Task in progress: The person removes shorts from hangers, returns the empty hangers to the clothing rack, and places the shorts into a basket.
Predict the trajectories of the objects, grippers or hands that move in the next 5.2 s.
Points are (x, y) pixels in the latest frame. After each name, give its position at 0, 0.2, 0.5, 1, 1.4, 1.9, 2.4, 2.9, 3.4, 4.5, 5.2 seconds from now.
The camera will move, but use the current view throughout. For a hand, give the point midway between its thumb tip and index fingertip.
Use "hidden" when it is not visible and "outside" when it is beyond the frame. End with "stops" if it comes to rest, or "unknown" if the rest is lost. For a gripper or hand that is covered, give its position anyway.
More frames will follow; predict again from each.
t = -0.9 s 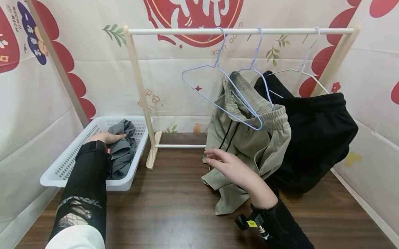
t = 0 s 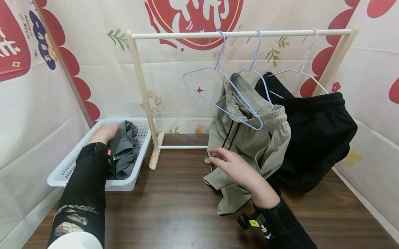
left hand: (119, 127) (119, 124) (117, 119) (119, 113) (122, 114) (132, 116) (141, 119) (146, 122) (157, 126) stops
right hand: (215, 155) (216, 154) (216, 153) (217, 152) (220, 149) (223, 147) (226, 146) (226, 145) (232, 142) (257, 117) (278, 99)

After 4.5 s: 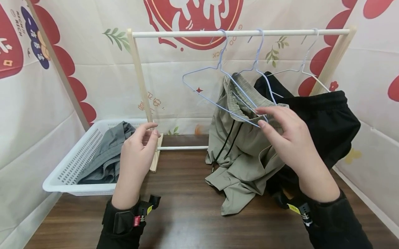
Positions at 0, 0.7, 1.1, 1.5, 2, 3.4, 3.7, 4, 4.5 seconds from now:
blue wire hanger: (254, 88) (254, 88) (255, 87) (255, 88) (255, 88) (261, 80) (263, 80) (263, 81) (267, 87)
right hand: (265, 116) (284, 98) (281, 97) (279, 99) (281, 101) (291, 94) (293, 96) (294, 100) (298, 107)

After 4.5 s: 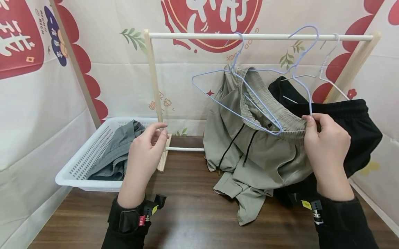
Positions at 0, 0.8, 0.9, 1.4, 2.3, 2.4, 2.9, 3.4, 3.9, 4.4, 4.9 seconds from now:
khaki drawstring shorts: (257, 145) (259, 152) (259, 153) (257, 158) (253, 168) (252, 170) (249, 175) (247, 176) (247, 176) (244, 178) (242, 178)
blue wire hanger: (283, 92) (281, 101) (281, 103) (274, 114) (260, 132) (257, 134) (249, 141) (246, 148) (247, 144) (242, 151) (235, 156)
left hand: (173, 128) (177, 130) (178, 131) (180, 134) (187, 140) (188, 140) (191, 141) (191, 141) (191, 143) (192, 142) (196, 146)
right hand: (317, 115) (318, 125) (318, 127) (309, 135) (297, 149) (295, 150) (287, 156) (283, 160) (283, 160) (278, 163) (273, 168)

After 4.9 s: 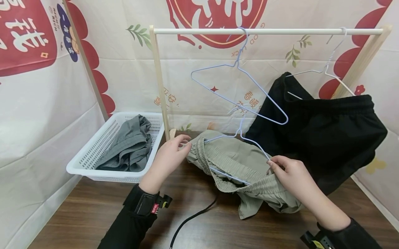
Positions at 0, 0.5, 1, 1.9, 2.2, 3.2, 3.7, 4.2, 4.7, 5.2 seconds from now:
blue wire hanger: (237, 151) (234, 150) (236, 144) (235, 135) (232, 136) (232, 141) (238, 139) (236, 136) (237, 135) (239, 131)
left hand: (198, 141) (199, 141) (202, 136) (204, 127) (197, 129) (192, 134) (192, 131) (190, 127) (185, 126) (183, 125)
right hand: (274, 164) (273, 164) (276, 159) (277, 153) (278, 155) (281, 158) (287, 154) (282, 153) (280, 149) (283, 144)

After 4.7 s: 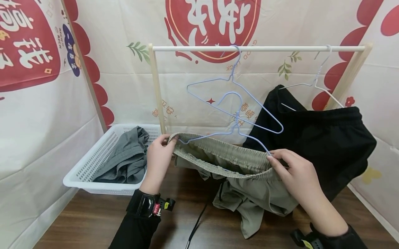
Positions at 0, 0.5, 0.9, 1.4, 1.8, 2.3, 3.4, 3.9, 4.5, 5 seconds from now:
blue wire hanger: (233, 144) (235, 141) (238, 146) (241, 150) (242, 150) (243, 150) (249, 139) (247, 138) (241, 134) (233, 132)
left hand: (182, 136) (180, 135) (178, 141) (175, 143) (178, 143) (176, 146) (173, 148) (173, 145) (185, 140) (198, 142)
right hand: (275, 158) (277, 153) (277, 152) (273, 150) (275, 150) (277, 151) (284, 147) (281, 144) (273, 140) (264, 139)

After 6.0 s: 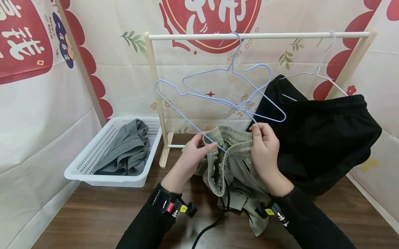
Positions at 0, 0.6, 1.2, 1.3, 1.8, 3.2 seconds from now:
khaki drawstring shorts: (236, 170) (234, 172) (231, 175) (230, 174) (230, 170) (232, 178)
blue wire hanger: (226, 116) (225, 112) (220, 114) (219, 114) (212, 110) (218, 84)
left hand: (221, 139) (229, 142) (234, 148) (233, 146) (225, 137) (232, 151)
right hand: (259, 127) (254, 130) (252, 129) (252, 128) (245, 124) (247, 108)

